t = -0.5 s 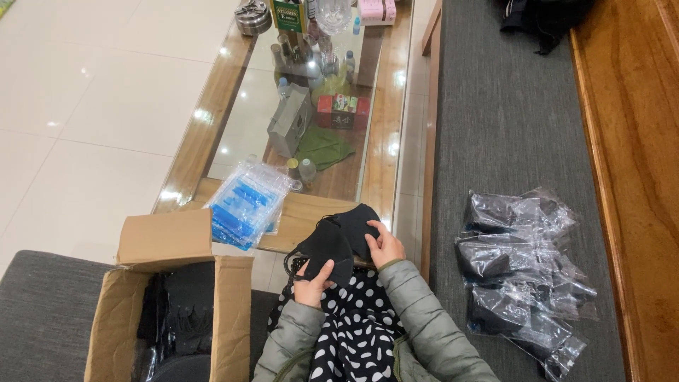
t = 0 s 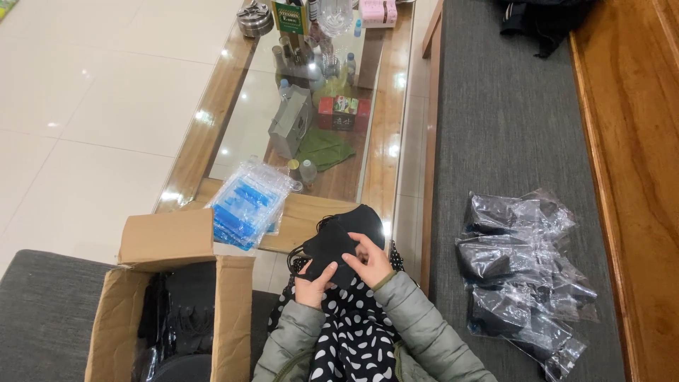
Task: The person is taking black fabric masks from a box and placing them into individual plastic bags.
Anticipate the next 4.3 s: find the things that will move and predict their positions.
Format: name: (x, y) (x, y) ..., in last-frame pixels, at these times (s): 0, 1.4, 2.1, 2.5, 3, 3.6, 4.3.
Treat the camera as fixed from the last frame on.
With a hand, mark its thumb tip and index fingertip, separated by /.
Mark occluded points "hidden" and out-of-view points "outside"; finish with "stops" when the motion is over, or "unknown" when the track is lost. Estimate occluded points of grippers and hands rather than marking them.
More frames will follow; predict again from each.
stack of black fabric masks: (324, 253) (322, 254) (302, 250) (304, 250) (310, 249) (314, 248) (324, 248)
black fabric mask: (328, 248) (333, 245) (350, 225) (355, 230) stops
left hand: (338, 262)/(325, 254) (338, 261)/(330, 256) (313, 259)/(303, 259) (315, 260)/(304, 258) (320, 258)/(309, 255) (323, 260)/(312, 255) (331, 263)/(328, 265)
right hand: (346, 255)/(350, 235) (346, 258)/(349, 249) (362, 240)/(369, 238) (369, 242)/(376, 240) (371, 243)/(379, 227) stops

